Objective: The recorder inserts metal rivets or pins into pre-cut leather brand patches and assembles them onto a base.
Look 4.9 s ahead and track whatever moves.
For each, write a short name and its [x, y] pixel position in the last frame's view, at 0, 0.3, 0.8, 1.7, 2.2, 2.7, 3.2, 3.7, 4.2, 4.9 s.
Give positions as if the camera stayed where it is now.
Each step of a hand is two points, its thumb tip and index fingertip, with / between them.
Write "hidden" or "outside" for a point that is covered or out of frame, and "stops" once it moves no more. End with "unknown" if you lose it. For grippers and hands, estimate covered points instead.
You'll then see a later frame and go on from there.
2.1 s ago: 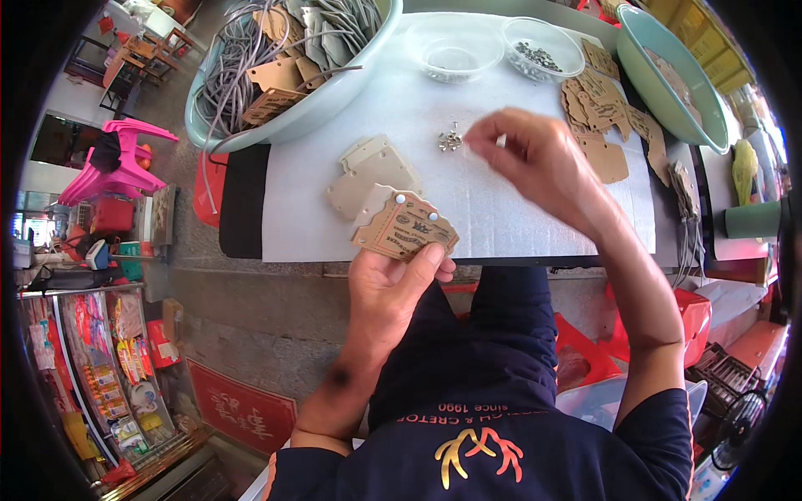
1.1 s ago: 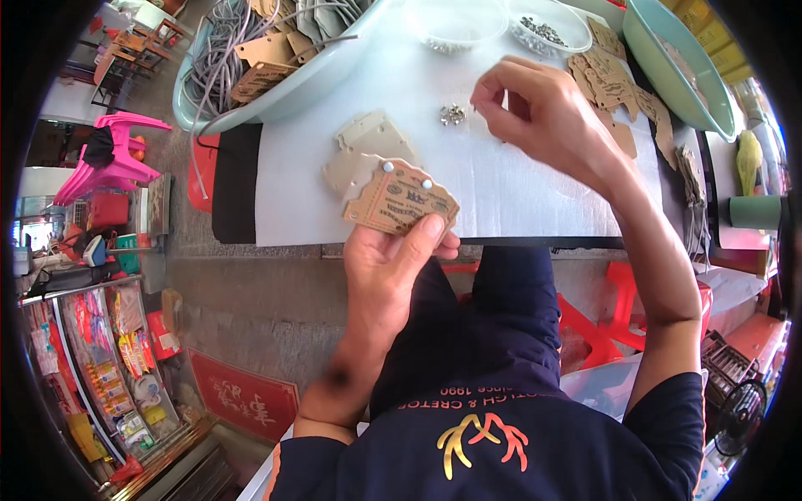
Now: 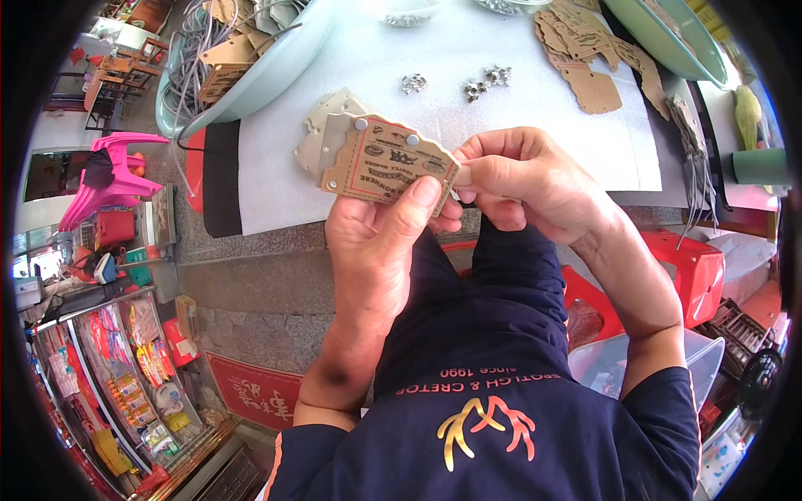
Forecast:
brown printed leather patch with pale backing: [390, 162] [391, 160] [391, 156] [396, 153] [400, 145] [383, 161] [383, 157] [381, 157] [389, 151] [396, 153]
left hand: [427, 182]/[422, 152] [427, 179]/[425, 153] [425, 176]/[425, 144] [434, 170]/[428, 138] [439, 158]/[424, 123] [416, 167]/[399, 133] [418, 171]/[407, 145] [414, 168]/[405, 143] [422, 165]/[418, 144] [434, 169]/[418, 126]
right hand: [462, 171]/[452, 182] [462, 173]/[452, 183] [457, 173]/[451, 180] [470, 161]/[461, 164] [469, 143]/[457, 160] [454, 162]/[457, 168] [496, 97]/[493, 88] [479, 105]/[479, 93] [500, 141]/[504, 131] [461, 175]/[468, 169]

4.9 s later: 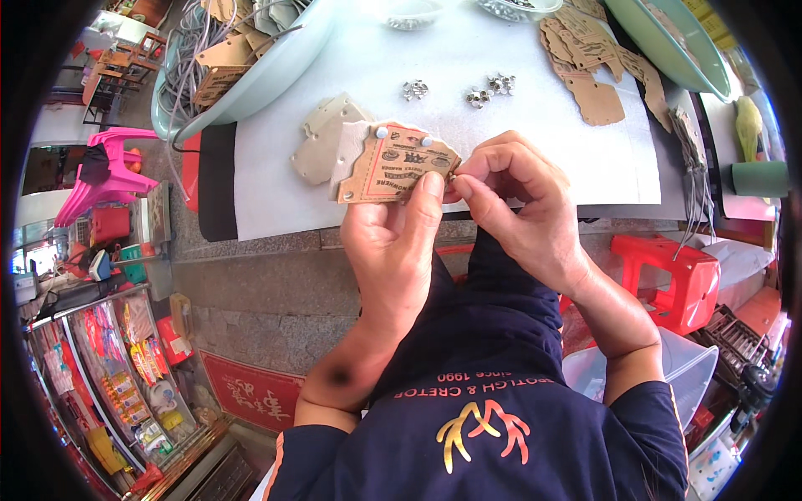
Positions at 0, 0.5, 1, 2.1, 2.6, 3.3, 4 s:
brown printed leather patch with pale backing: [396, 164] [402, 169] [404, 174] [407, 177] [406, 179] [407, 178] [412, 184]
left hand: [435, 182]/[419, 137] [437, 187]/[427, 149] [438, 188]/[429, 151] [443, 191]/[431, 153] [443, 193]/[440, 157] [452, 200]/[440, 159] [454, 199]/[454, 164]

